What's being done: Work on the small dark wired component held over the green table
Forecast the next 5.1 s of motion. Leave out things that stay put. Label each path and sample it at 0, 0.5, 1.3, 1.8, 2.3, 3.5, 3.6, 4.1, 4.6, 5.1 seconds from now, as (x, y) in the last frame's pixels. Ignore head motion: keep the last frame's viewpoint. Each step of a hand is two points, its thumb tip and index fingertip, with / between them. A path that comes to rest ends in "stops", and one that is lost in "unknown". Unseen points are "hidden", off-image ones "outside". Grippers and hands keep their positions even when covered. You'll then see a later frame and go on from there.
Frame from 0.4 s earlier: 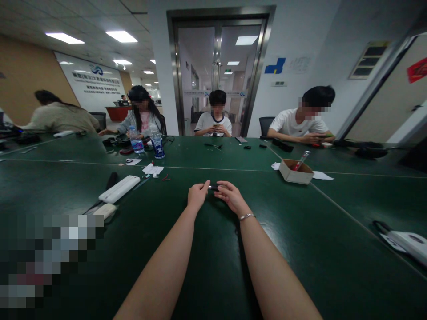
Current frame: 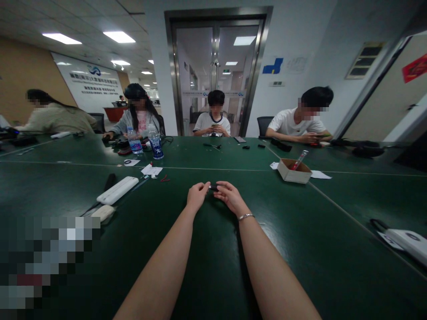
left hand: (209, 183)/(208, 192) (211, 187)/(212, 185) (211, 187)/(211, 188) (211, 186)/(211, 185) (213, 187)/(212, 187) (213, 186)/(212, 188) (212, 186)/(211, 185) stops

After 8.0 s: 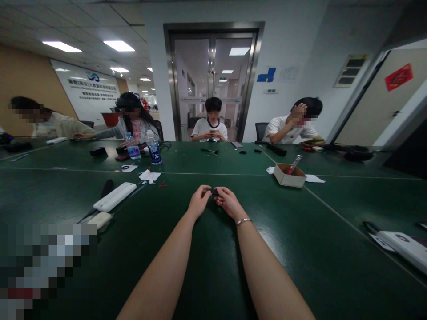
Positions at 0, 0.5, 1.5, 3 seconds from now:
right hand: (217, 189)/(216, 190) (215, 189)/(214, 190) (215, 191)/(213, 190) (209, 197)/(214, 189)

